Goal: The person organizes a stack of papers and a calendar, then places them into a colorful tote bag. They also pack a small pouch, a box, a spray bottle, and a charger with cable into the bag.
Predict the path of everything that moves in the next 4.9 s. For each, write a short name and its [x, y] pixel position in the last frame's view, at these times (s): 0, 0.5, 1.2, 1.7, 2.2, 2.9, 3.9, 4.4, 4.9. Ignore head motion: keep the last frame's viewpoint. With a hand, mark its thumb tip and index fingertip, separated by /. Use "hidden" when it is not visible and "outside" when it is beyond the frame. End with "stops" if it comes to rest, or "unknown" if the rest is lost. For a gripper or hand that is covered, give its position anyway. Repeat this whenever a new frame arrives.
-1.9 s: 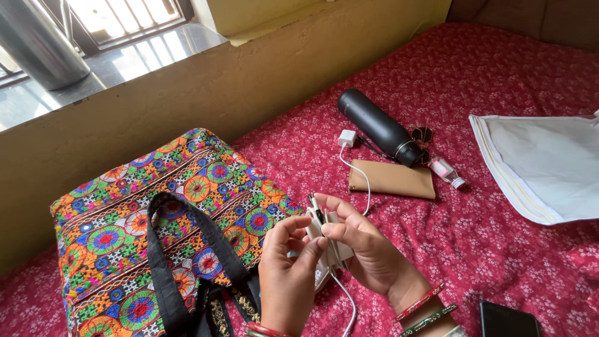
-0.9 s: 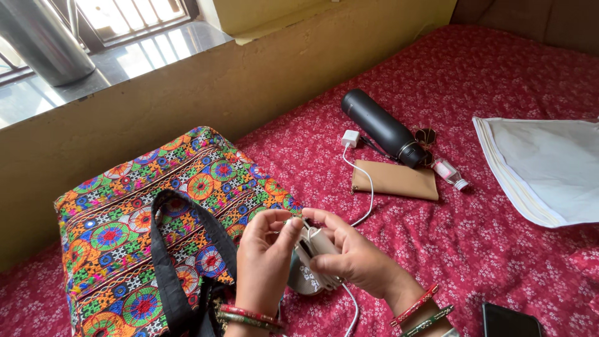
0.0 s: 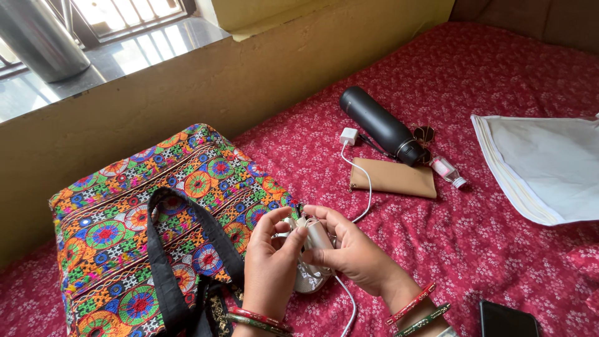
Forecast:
large white charger with cable: [316, 240] [314, 238] [311, 263] [306, 269] [306, 259] [295, 297] [343, 227] [284, 294] [311, 244]
left hand: [302, 227]/[292, 212] [304, 243]/[282, 224] [192, 246]/[216, 248] [239, 285]/[213, 277] [281, 305]/[274, 297] [243, 257]/[250, 260] [222, 316]/[217, 304] [260, 271]/[262, 248] [292, 299]/[291, 297]
right hand: [305, 253]/[303, 211] [321, 223]/[314, 206] [328, 237]/[307, 231] [321, 257]/[316, 239] [324, 248]/[319, 232] [310, 255]/[279, 266] [360, 217]/[347, 213] [292, 292]/[269, 264] [308, 253]/[313, 218]

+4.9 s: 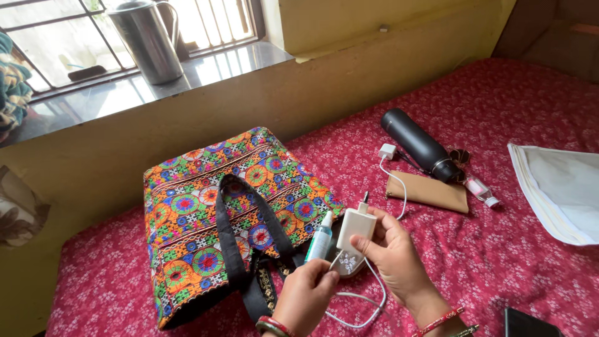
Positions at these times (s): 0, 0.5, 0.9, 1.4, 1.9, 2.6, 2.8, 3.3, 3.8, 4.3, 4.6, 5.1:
large white charger with cable: [357, 231] [376, 226] [360, 235] [337, 269] [343, 252] [363, 221] [365, 223] [348, 242] [341, 257] [337, 265] [355, 227] [365, 222]
left hand: [336, 276]/[334, 276] [335, 301]/[335, 304] [328, 270]/[320, 277] [320, 231]/[307, 232] [317, 218]/[315, 217] [347, 273]/[343, 273] [341, 272]/[335, 273] [341, 232]/[324, 236] [340, 228]/[340, 223] [313, 224]/[316, 230] [337, 244]/[343, 245] [347, 269]/[346, 263]
right hand: [355, 237]/[359, 211] [381, 227]/[382, 216] [359, 238]/[362, 215] [341, 275]/[328, 247] [356, 251]/[339, 223] [366, 224]/[369, 205] [361, 229]/[368, 206] [345, 252]/[345, 220] [342, 265]/[335, 236] [353, 264]/[330, 237] [366, 231]/[362, 206] [377, 219]/[372, 209]

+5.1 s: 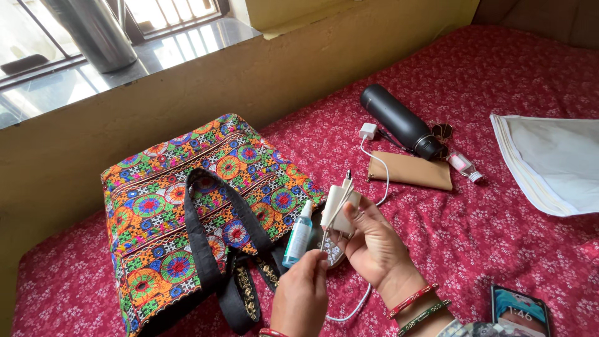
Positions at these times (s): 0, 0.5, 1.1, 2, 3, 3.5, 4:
large white charger with cable: [341, 210] [343, 207] [314, 236] [299, 267] [327, 219] [319, 224] [310, 239]
left hand: [324, 260]/[322, 254] [327, 262]/[323, 264] [301, 229]/[291, 224] [287, 223]/[286, 237] [307, 273]/[307, 265] [304, 260]/[307, 255] [295, 245]/[289, 230]
right hand: [352, 207]/[347, 195] [343, 207]/[349, 193] [317, 230]/[305, 210] [309, 271]/[291, 240] [324, 224]/[331, 196] [315, 239]/[327, 200] [308, 251]/[309, 213]

